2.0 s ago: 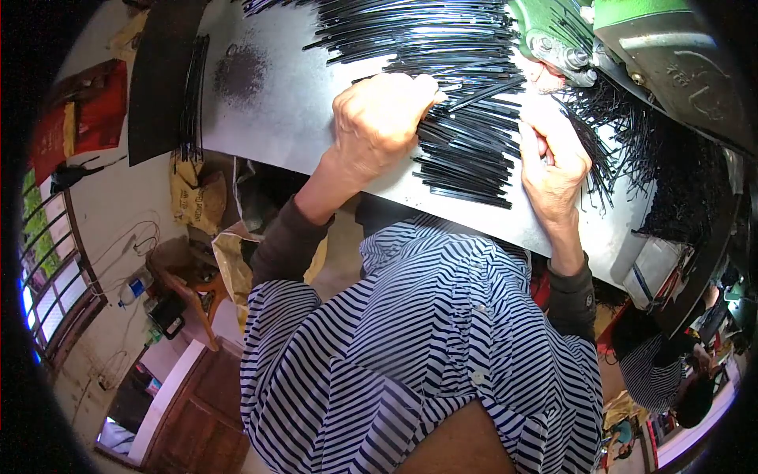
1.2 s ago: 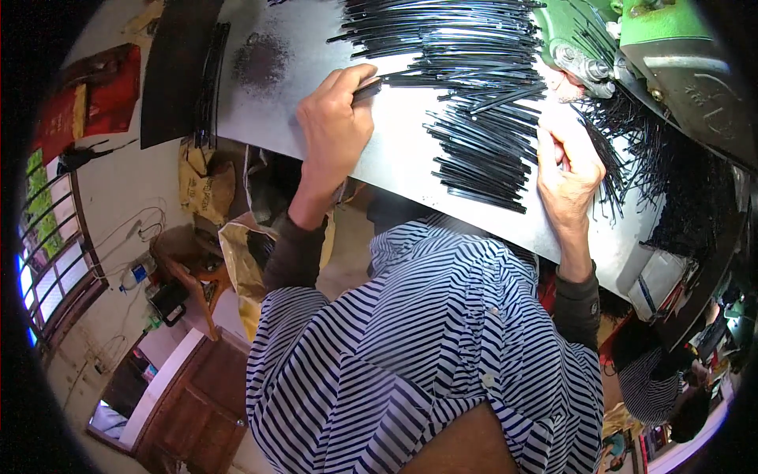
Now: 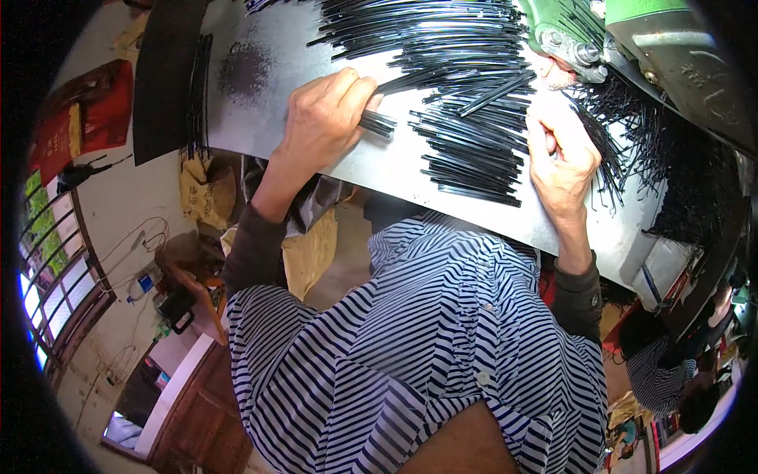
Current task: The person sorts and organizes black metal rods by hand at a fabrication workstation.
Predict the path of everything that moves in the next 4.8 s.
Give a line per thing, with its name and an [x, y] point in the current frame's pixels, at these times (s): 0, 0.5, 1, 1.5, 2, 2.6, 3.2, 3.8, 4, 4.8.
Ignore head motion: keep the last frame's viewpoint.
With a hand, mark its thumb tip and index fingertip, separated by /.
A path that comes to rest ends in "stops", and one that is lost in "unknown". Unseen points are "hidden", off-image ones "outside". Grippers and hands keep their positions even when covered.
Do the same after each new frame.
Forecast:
small bundle of black rods: [375, 122] [368, 105] [364, 91] [349, 72] [408, 78] [430, 108] [428, 106] [457, 169] [470, 133] [433, 125]
few long black rods: [409, 81] [411, 56] [412, 45] [409, 26] [469, 50] [493, 84] [493, 89] hidden hidden hidden
left hand: [372, 101]/[371, 88] [381, 91]/[375, 80] [371, 92]/[367, 75] [376, 73]/[370, 74] [427, 86]/[421, 86] [427, 117]/[439, 98] [419, 108]/[441, 84] [463, 142]/[460, 132] [460, 125]/[453, 116] [440, 112]/[454, 99]
right hand: [532, 122]/[537, 117] [533, 122]/[535, 115] [534, 121]/[537, 113] [531, 121]/[534, 109] [514, 91]/[503, 76] [540, 90]/[525, 83] [541, 113]/[526, 98] [535, 143]/[538, 115] [528, 140]/[529, 116] [549, 120]/[543, 100]

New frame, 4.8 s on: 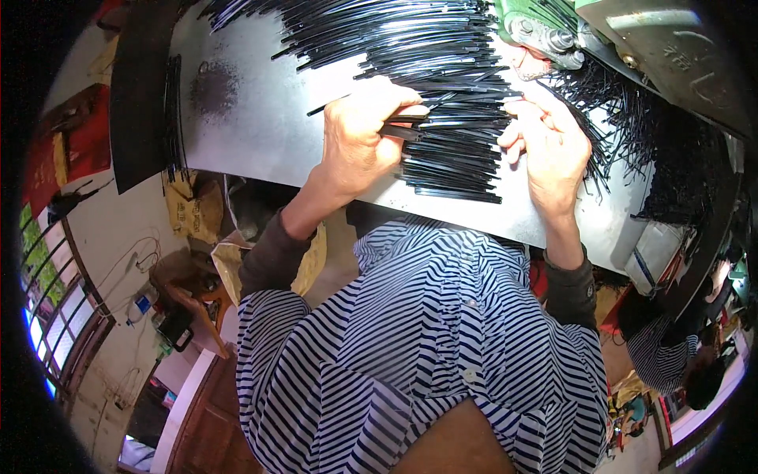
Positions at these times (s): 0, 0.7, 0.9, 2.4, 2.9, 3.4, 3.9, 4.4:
small bundle of black rods: [402, 128] [424, 160] [422, 161] [392, 151] [404, 156] [397, 152] [394, 160] [353, 157]
single black rod: hidden [506, 79] [517, 53] hidden hidden hidden hidden hidden
left hand: [408, 114]/[421, 99] [404, 136]/[425, 119] [404, 134]/[422, 121] [411, 118]/[406, 108] [423, 130]/[421, 120] [430, 131]/[427, 125] [427, 130]/[426, 123] [394, 125]/[393, 116]
right hand: [523, 111]/[515, 90] [509, 104]/[504, 102] [517, 97]/[514, 94] [512, 100]/[516, 83] [447, 133]/[443, 120] [452, 134]/[448, 119] [518, 98]/[510, 88] [626, 123]/[617, 108]

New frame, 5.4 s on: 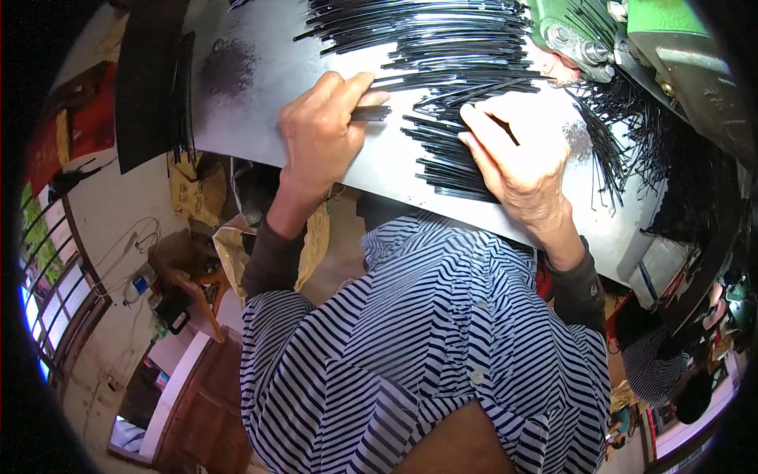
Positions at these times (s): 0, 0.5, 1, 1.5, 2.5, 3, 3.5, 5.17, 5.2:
small bundle of black rods: [370, 114] [384, 120] [371, 116] [454, 100] [449, 86] [440, 83] [453, 103] [371, 114] [385, 119]
pile of black rods: [450, 148] [450, 148] [450, 148] [450, 148] [450, 148] [450, 148] [450, 148] [466, 136] [466, 136]
few long black rods: [415, 83] [421, 80] [415, 80] [510, 86] [512, 78] [508, 75] [514, 104] hidden hidden
left hand: [371, 97]/[373, 77] [376, 93]/[374, 83] [363, 97]/[367, 91] [437, 100]/[453, 87] [461, 95]/[456, 89] [444, 92]/[451, 88] [470, 115]/[471, 100] [379, 87]/[377, 79] [384, 96]/[387, 81]
right hand: [474, 135]/[471, 113] [486, 130]/[484, 111] [493, 128]/[491, 110] [519, 98]/[500, 96] [560, 93]/[540, 76] [556, 101]/[571, 82] [522, 106]/[511, 90] [462, 210]/[449, 192] [462, 210]/[449, 192]

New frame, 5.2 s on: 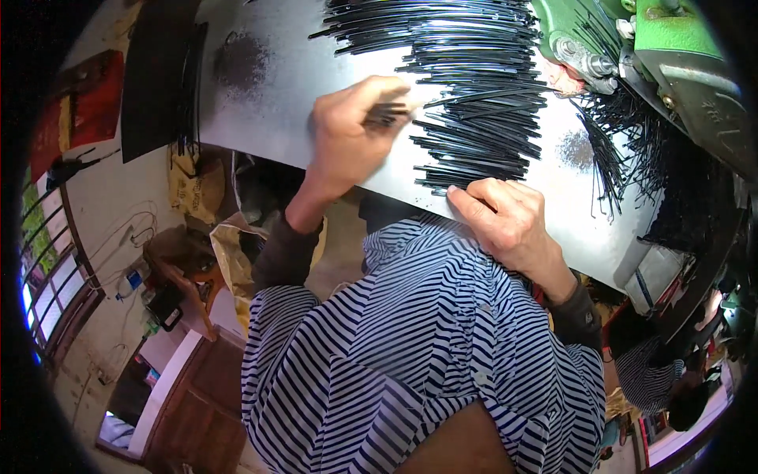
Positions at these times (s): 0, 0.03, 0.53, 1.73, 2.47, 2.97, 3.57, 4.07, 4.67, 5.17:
small bundle of black rods: [386, 114] [399, 120] [404, 116] hidden hidden hidden hidden hidden hidden hidden
pile of black rods: [476, 140] [476, 140] [482, 134] [463, 113] [477, 110] [475, 115] [495, 87] [473, 78] stops
left hand: [395, 88]/[394, 80] [399, 97]/[403, 83] [413, 102]/[427, 90] [331, 90]/[358, 54] [366, 81]/[388, 50] [377, 82]/[402, 50] [495, 110]/[483, 39] [439, 135]/[441, 116] [465, 144]/[471, 131] [479, 139]/[481, 128]
right hand: [468, 212]/[457, 194] [468, 211]/[457, 194] [466, 195]/[457, 181] [502, 114]/[494, 78] [563, 99]/[554, 66] [572, 109]/[561, 76] [616, 188]/[624, 174] [597, 144]/[609, 131] [603, 146]/[606, 136] [547, 164]/[545, 157]

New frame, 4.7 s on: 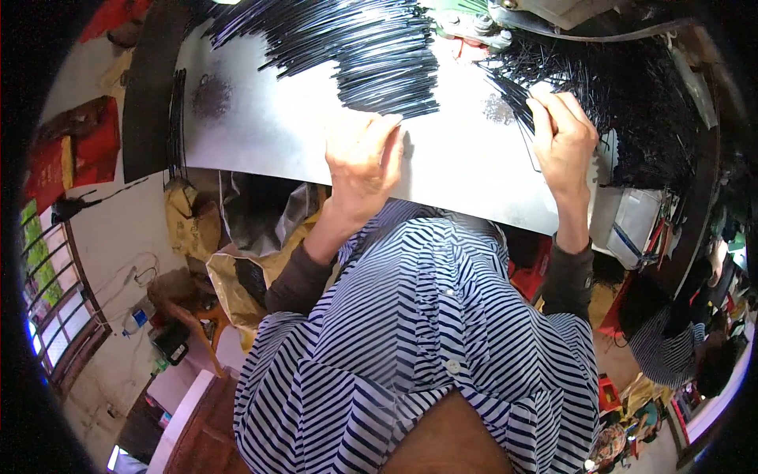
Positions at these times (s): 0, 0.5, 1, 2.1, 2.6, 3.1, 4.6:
single black rod: hidden [426, 116] [423, 112] [404, 137] stops
left hand: [396, 135]/[397, 120] [412, 129]/[409, 118] [405, 124]/[405, 117] [262, 18]/outside [263, 6]/outside outside [365, 47]/outside
right hand: [536, 105]/[536, 95] [482, 138]/[478, 130] [488, 131]/[482, 123] [491, 132]/[482, 119] [490, 131]/[481, 119] [489, 127]/[480, 115] [479, 128]/[473, 118]

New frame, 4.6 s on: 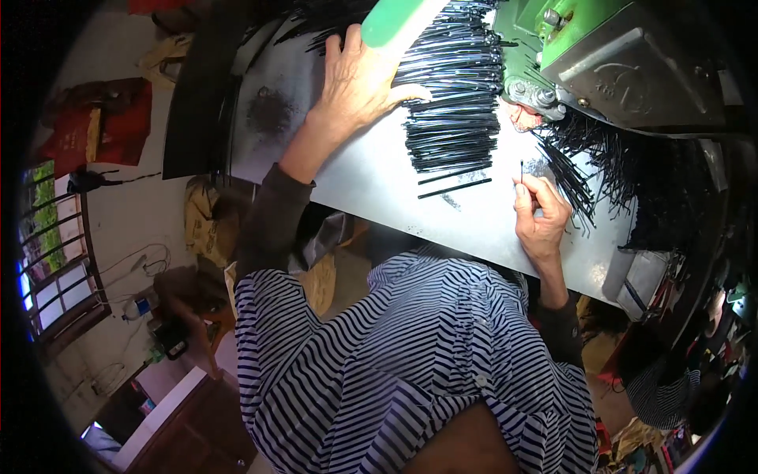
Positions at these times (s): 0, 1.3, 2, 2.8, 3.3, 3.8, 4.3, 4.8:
thin metal wire: [521, 171] [513, 146] [533, 121] [507, 168] [489, 200] hidden hidden hidden
single black rod: [455, 188] [506, 117] [529, 102] [550, 101] [483, 176] [510, 220] [548, 162] [543, 149]
left hand: [428, 96]/[404, 32] [485, 136]/[492, 118] [507, 116]/[524, 96] [523, 130]/[537, 110] [456, 89]/[448, 62] [455, 83]/[455, 73] [508, 117]/[518, 94] [507, 112]/[519, 93]
right hand: [521, 187]/[517, 178] [513, 165]/[509, 156] [531, 133]/[524, 122] [550, 114]/[536, 112] [508, 155]/[497, 153] [526, 228]/[527, 221] [529, 170]/[532, 172] [527, 141]/[529, 135]

